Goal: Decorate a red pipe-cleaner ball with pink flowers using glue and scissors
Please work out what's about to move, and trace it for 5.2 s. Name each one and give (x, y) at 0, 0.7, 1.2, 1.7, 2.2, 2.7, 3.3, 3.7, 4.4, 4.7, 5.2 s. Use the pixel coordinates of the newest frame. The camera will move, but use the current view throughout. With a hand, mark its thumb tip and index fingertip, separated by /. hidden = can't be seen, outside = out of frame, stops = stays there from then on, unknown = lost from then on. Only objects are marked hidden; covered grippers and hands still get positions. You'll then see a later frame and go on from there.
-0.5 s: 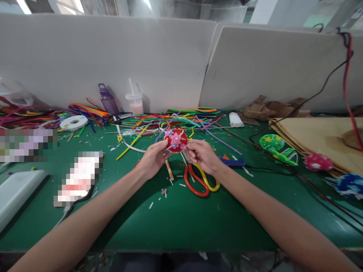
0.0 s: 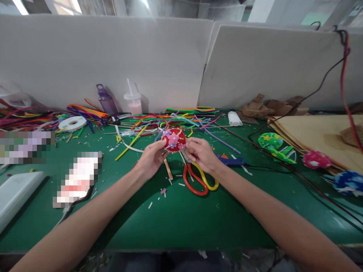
red pipe-cleaner ball with pink flowers: (174, 140) (176, 140) (176, 144) (176, 146) (175, 149) (175, 150) (171, 144) (173, 141) (176, 142) (173, 141) (181, 136)
left hand: (167, 140)/(169, 140) (167, 139)/(170, 141) (170, 143)/(171, 147) (169, 143)/(170, 145) (169, 144)/(173, 145) (169, 144)/(173, 145) (164, 140)/(168, 140) (164, 140)/(169, 139) (169, 143)/(171, 145) (167, 140)/(169, 142) (148, 132)/(145, 127)
right hand: (185, 145)/(191, 149) (185, 146)/(190, 149) (189, 140)/(187, 144) (188, 143)/(189, 148) (186, 147)/(190, 154) (186, 150)/(189, 154) (186, 144)/(188, 150) (181, 147)/(186, 151) (187, 148)/(188, 151) (184, 147)/(190, 151) (190, 141)/(199, 147)

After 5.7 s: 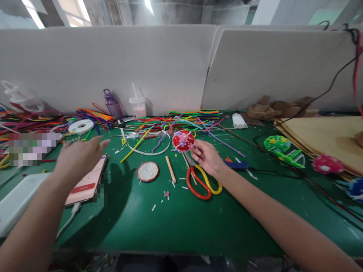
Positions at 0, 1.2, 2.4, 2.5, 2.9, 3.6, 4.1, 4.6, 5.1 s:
red pipe-cleaner ball with pink flowers: (183, 141) (177, 144) (178, 146) (179, 145) (177, 150) (173, 153) (177, 155) (180, 148) (175, 138)
left hand: (118, 141)/(113, 141) (168, 147)/(170, 142) (167, 151)/(166, 132) (164, 148)/(163, 131) (167, 151)/(171, 145) (165, 151)/(167, 150) (170, 155)/(170, 153) (177, 158)/(178, 161) (171, 150)/(173, 151)
right hand: (192, 143)/(201, 149) (187, 147)/(191, 151) (188, 149)/(186, 150) (189, 151)/(186, 153) (186, 159)/(182, 161) (184, 152)/(182, 151) (182, 154)/(183, 159) (187, 150)/(186, 152) (185, 152)/(182, 139)

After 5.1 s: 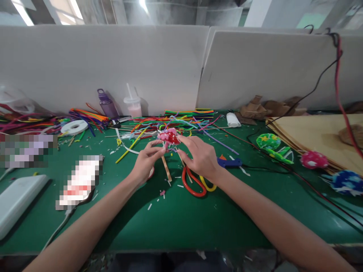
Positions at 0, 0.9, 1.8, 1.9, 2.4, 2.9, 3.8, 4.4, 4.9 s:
red pipe-cleaner ball with pink flowers: (170, 138) (172, 82) (160, 116) (161, 124) (173, 142) (176, 142) stops
left hand: (166, 150)/(168, 151) (174, 101)/(177, 102) (163, 130)/(163, 131) (164, 137)/(165, 137) (170, 149)/(172, 148) (173, 150)/(173, 144) (170, 149)/(172, 149) stops
right hand: (179, 151)/(176, 139) (159, 151)/(152, 149) (182, 143)/(178, 142) (183, 146)/(179, 144) (185, 142)/(185, 151) (185, 143)/(194, 152) stops

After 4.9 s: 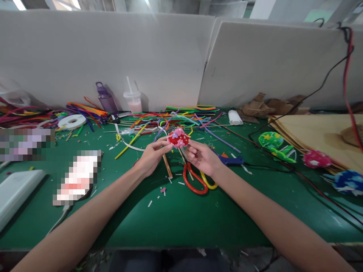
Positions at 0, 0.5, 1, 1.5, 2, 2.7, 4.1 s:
red pipe-cleaner ball with pink flowers: (178, 139) (178, 140) (185, 131) (178, 141) (178, 141) (177, 142) (179, 145)
left hand: (173, 146)/(173, 146) (173, 146)/(172, 148) (174, 147)/(173, 148) (166, 136)/(171, 138) (170, 141)/(174, 141) (171, 143)/(174, 144) (170, 140)/(174, 140)
right hand: (187, 140)/(196, 148) (187, 140)/(195, 148) (193, 135)/(202, 145) (187, 141)/(194, 147) (188, 142)/(194, 147) (185, 143)/(189, 147) (184, 147)/(192, 151)

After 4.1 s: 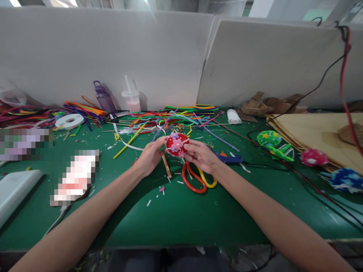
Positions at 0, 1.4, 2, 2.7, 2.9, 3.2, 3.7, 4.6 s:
left hand: (168, 139)/(173, 140) (169, 141)/(172, 145) (169, 142)/(173, 144) (169, 145)/(173, 147) (168, 143)/(173, 145) (169, 142)/(171, 138) (165, 137)/(172, 133) (175, 152)/(178, 150)
right hand: (183, 146)/(191, 150) (181, 144)/(186, 149) (189, 136)/(187, 142) (186, 151)/(184, 151) (181, 154)/(181, 152) (179, 152)/(183, 152) (181, 151)/(181, 154) (184, 150)/(181, 152)

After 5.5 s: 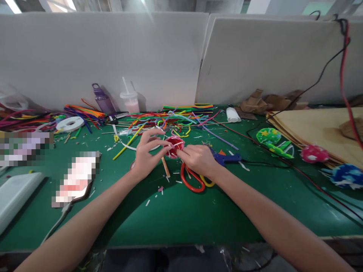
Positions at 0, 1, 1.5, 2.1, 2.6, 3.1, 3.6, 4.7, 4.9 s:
left hand: (171, 147)/(172, 144) (170, 148)/(172, 147) (170, 147)/(171, 147) (170, 148)/(172, 147) (169, 147)/(170, 146) (169, 149)/(171, 147) (169, 150)/(172, 149) (175, 160)/(180, 158) (176, 159)/(180, 157)
right hand: (180, 152)/(181, 156) (178, 151)/(176, 145) (177, 157)/(175, 157) (177, 158)/(175, 157) (176, 158)/(172, 154) (180, 147)/(176, 149) (180, 145)/(187, 151) (180, 153)/(185, 159) (181, 153)/(185, 158)

